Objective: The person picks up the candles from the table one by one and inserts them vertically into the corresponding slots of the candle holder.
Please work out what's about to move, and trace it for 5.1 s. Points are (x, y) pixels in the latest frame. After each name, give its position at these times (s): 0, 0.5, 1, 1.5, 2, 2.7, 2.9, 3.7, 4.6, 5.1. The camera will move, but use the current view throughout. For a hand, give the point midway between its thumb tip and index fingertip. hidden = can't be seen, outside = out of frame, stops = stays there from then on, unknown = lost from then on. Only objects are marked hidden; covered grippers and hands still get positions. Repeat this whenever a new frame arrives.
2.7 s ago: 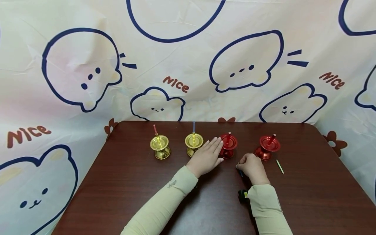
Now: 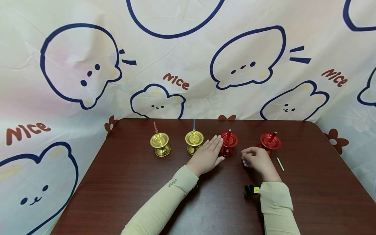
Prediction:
blue candle: (244, 162) (245, 158) (244, 155) (243, 152) (240, 149) (239, 142) (237, 140) (237, 133) (233, 126) (232, 125)
right hand: (239, 154) (240, 149) (239, 145) (239, 143) (236, 140) (235, 135) (235, 133) (235, 126) (233, 120) (230, 119)

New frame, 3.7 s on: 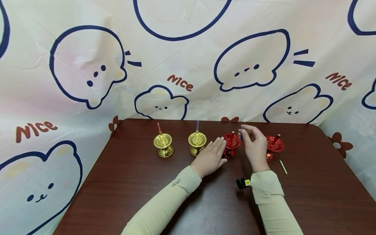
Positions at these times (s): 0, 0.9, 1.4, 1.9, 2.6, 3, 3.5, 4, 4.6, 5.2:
blue candle: (240, 134) (237, 127) stops
right hand: (238, 127) (236, 121) (233, 121) (232, 122) stops

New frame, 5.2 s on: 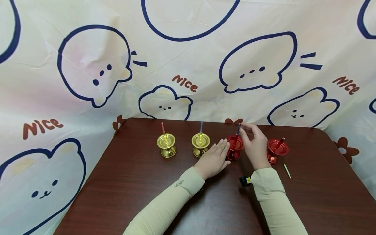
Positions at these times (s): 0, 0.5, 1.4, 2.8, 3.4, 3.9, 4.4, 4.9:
left hand: (226, 153) (226, 153) (226, 153) (260, 159) (265, 163) (268, 161) stops
right hand: (237, 127) (242, 130) (275, 135) (289, 153) (283, 163) (282, 165) stops

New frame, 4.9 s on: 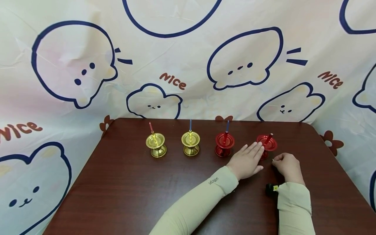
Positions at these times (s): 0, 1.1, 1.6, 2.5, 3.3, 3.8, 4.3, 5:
light green candle: (275, 164) (279, 159) (280, 155) (283, 146) (283, 135) (283, 132) (279, 130) (276, 131)
right hand: (271, 162) (275, 154) (276, 151) (281, 140) (283, 130) (283, 128) (279, 127) (275, 128)

